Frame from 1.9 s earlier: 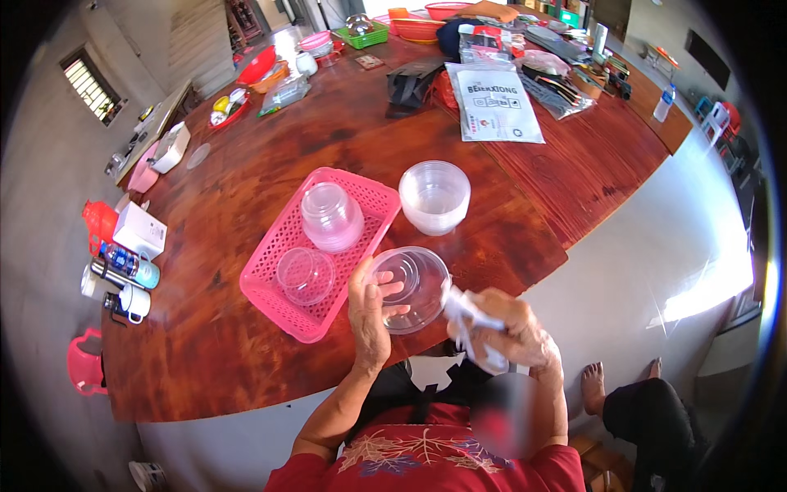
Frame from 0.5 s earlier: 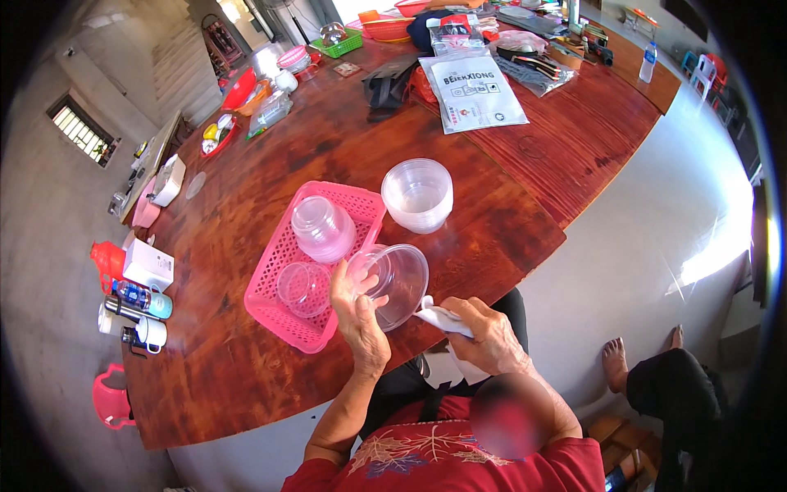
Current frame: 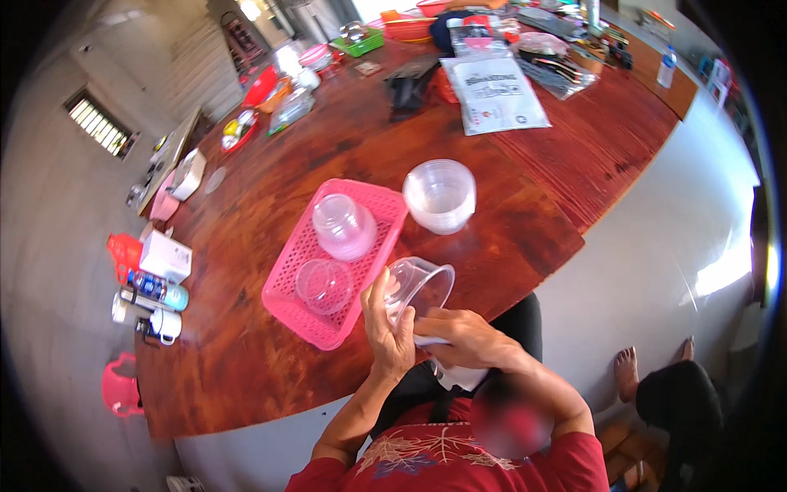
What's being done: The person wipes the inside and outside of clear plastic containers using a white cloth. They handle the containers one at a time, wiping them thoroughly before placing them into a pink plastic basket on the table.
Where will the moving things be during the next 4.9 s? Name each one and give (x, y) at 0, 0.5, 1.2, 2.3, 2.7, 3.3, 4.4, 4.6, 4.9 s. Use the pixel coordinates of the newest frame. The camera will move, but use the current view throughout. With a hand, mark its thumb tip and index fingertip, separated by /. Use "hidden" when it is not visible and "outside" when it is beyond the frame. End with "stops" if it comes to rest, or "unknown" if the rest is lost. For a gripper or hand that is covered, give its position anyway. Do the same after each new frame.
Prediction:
clear plastic container: (416, 292) (279, 260) (310, 269) (325, 281) stops
clear plastic container: (439, 192) (439, 192) (439, 192) (439, 192) (439, 192) (439, 192) (441, 185) (424, 161) (410, 199)
white cloth: (445, 357) (471, 301) (470, 302) (471, 285) (468, 284) (468, 283) (465, 282) (463, 280) (459, 278)
left hand: (410, 304)/(382, 271) (293, 266)/(264, 245) (329, 291)/(328, 256) (401, 245)/(391, 222) (420, 239)/(405, 224) (470, 293)/(460, 299) (440, 207)/(440, 202) (429, 196)/(428, 195) (418, 241)/(420, 237)
right hand: (430, 352)/(413, 335) (476, 304)/(468, 283) (474, 306)/(466, 286) (472, 291)/(474, 270) (471, 291)/(474, 271) stops

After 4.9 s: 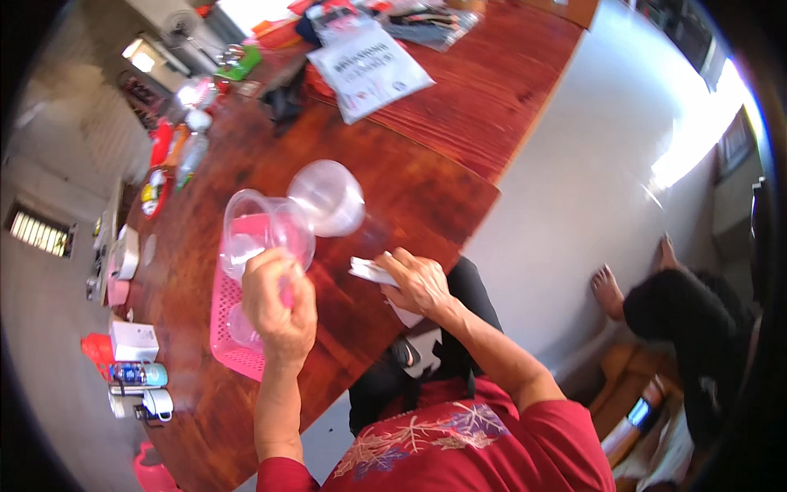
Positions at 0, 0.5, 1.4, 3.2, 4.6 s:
clear plastic container: (266, 234) (355, 298) (350, 340) (347, 325) (329, 322)
white cloth: (375, 276) (455, 241) (335, 321) (354, 283) (393, 250)
left hand: (294, 268)/(291, 265) (351, 315)/(349, 314) (375, 344)/(365, 311) (367, 349)/(362, 333) (345, 335)/(342, 325)
right hand: (386, 282)/(383, 265) (453, 255)/(445, 239) (359, 336)/(340, 311) (362, 289)/(351, 258) (416, 249)/(405, 240)

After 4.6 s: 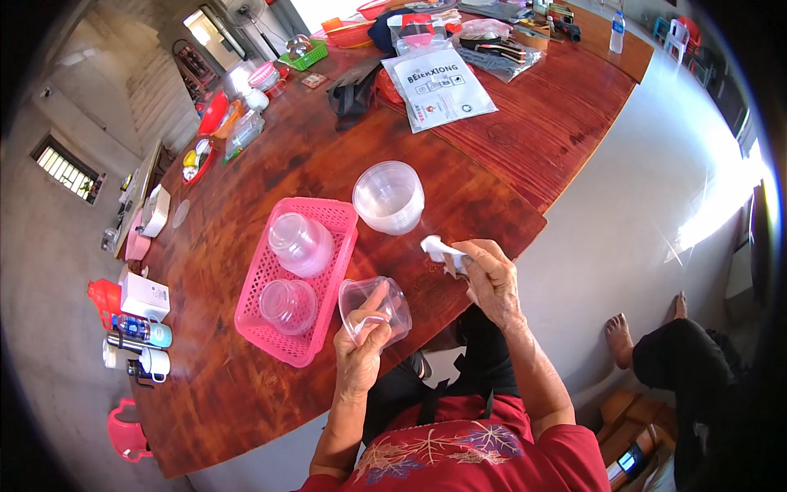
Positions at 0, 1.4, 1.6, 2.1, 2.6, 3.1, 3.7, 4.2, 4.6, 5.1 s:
clear plastic container: (375, 311) (404, 320) (387, 340) (410, 331) (400, 329) (393, 305) (385, 278) (401, 339) (405, 347) (409, 356)
white cloth: (445, 255) (400, 287) (364, 307) (417, 294) (399, 301) (381, 313) (374, 324) (397, 314) (392, 335) (427, 335)
left hand: (386, 327)/(386, 317) (430, 353)/(425, 338) (418, 344)/(411, 320) (431, 373)/(425, 362) (410, 350)/(404, 341) (404, 336)/(391, 299) (406, 348)/(381, 295) (422, 353)/(420, 338) (413, 363)/(401, 324) (422, 380)/(422, 371)
right hand: (467, 257)/(458, 247) (403, 281)/(395, 268) (394, 328)/(380, 303) (412, 283)/(396, 280) (410, 292)/(394, 280) (406, 336)/(396, 304) (393, 335)/(377, 311) (404, 296)/(392, 281) (404, 319)/(381, 295) (411, 313)/(394, 303)

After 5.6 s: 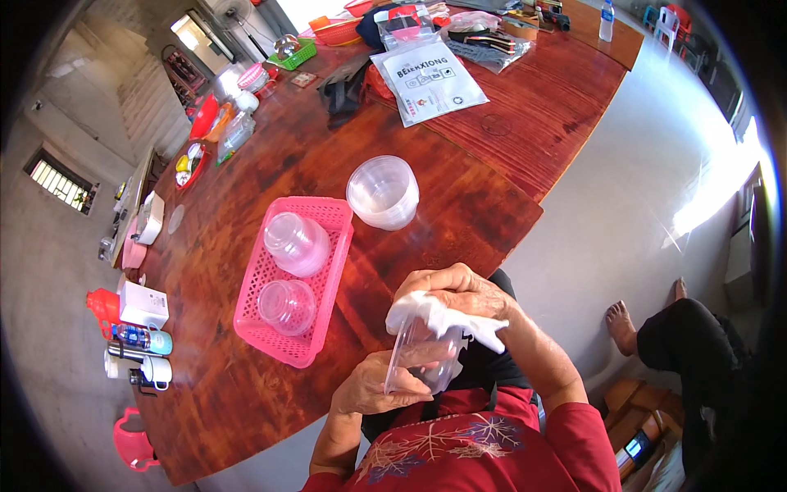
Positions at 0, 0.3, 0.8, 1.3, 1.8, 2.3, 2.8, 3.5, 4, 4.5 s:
clear plastic container: (424, 354) (424, 348) (420, 348) (416, 347) (408, 372) (416, 336) (404, 322) (388, 301) (395, 284) (380, 286)
white cloth: (443, 317) (449, 310) (392, 369) (432, 322) (432, 345) (442, 304) (432, 374) (434, 288) (388, 332) (405, 340)
left hand: (428, 404)/(426, 394) (420, 401)/(419, 380) (427, 371)/(408, 322) (433, 376)/(429, 365) (431, 395)/(424, 371) (429, 385)/(422, 372) (426, 405)/(420, 388) (392, 329)/(379, 320) (382, 297)/(395, 282) (331, 295)/(354, 272)
right hand: (430, 306)/(404, 308) (436, 295)/(412, 295) (402, 352)/(381, 342) (416, 300)/(394, 290) (414, 319)/(389, 316) (435, 299)/(417, 293) (421, 352)/(398, 344) (441, 282)/(433, 266) (406, 339)/(386, 321) (415, 340)/(403, 323)

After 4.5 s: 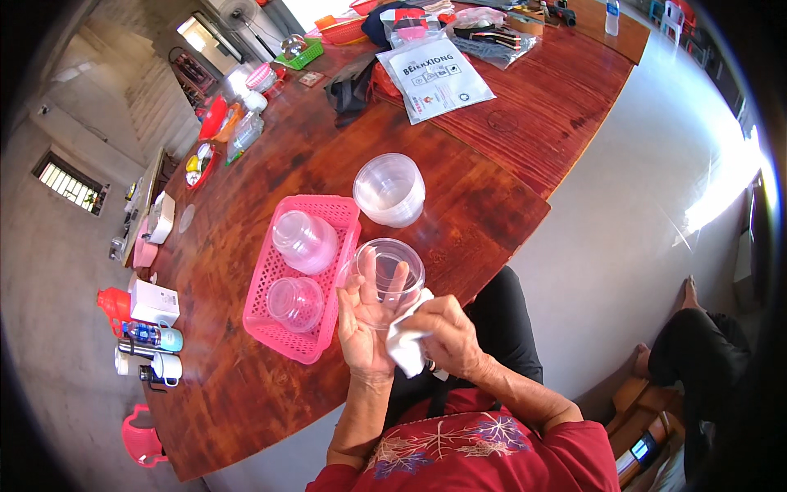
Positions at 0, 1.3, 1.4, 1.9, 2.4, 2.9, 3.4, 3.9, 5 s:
clear plastic container: (385, 283) (399, 281) (400, 281) (417, 305) (400, 286) (404, 311) (408, 310) (405, 312) (397, 320)
white cloth: (409, 337) (402, 317) (400, 319) (459, 279) (427, 316) (420, 278) (398, 322) (389, 318) (434, 313)
left hand: (337, 292)/(359, 269) (348, 304)/(405, 271) (353, 310)/(411, 276) (404, 340)/(412, 329) (375, 300)/(371, 272) (363, 298)/(391, 269) (371, 304)/(392, 277) (358, 301)/(396, 277) (350, 312)/(387, 282)
right hand: (420, 336)/(408, 320) (413, 338)/(393, 321) (410, 329)/(393, 313) (445, 260)/(435, 255) (440, 297)/(438, 277) (432, 269)/(430, 253) (411, 344)/(403, 334) (394, 342)/(391, 325) (448, 302)/(442, 287)

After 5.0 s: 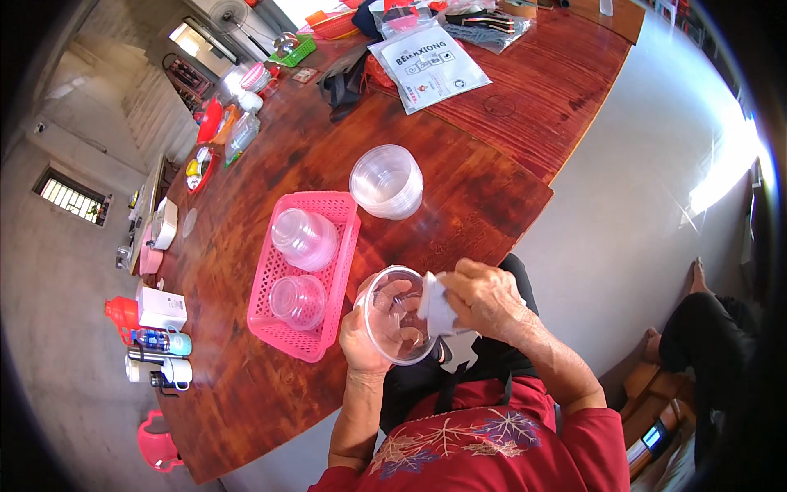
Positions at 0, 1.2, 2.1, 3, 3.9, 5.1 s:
white cloth: (437, 306) (411, 311) (379, 334) (404, 278) (423, 280) (402, 285)
left hand: (350, 309)/(388, 276) (341, 307)/(378, 270) (354, 309)/(390, 274) (345, 304)/(380, 270) (357, 328)/(382, 273) (382, 336)/(380, 262)
right hand: (450, 294)/(444, 280) (428, 325)/(423, 309) (384, 335)/(379, 322) (436, 304)/(419, 287) (428, 291)/(427, 275) (417, 294)/(411, 276)

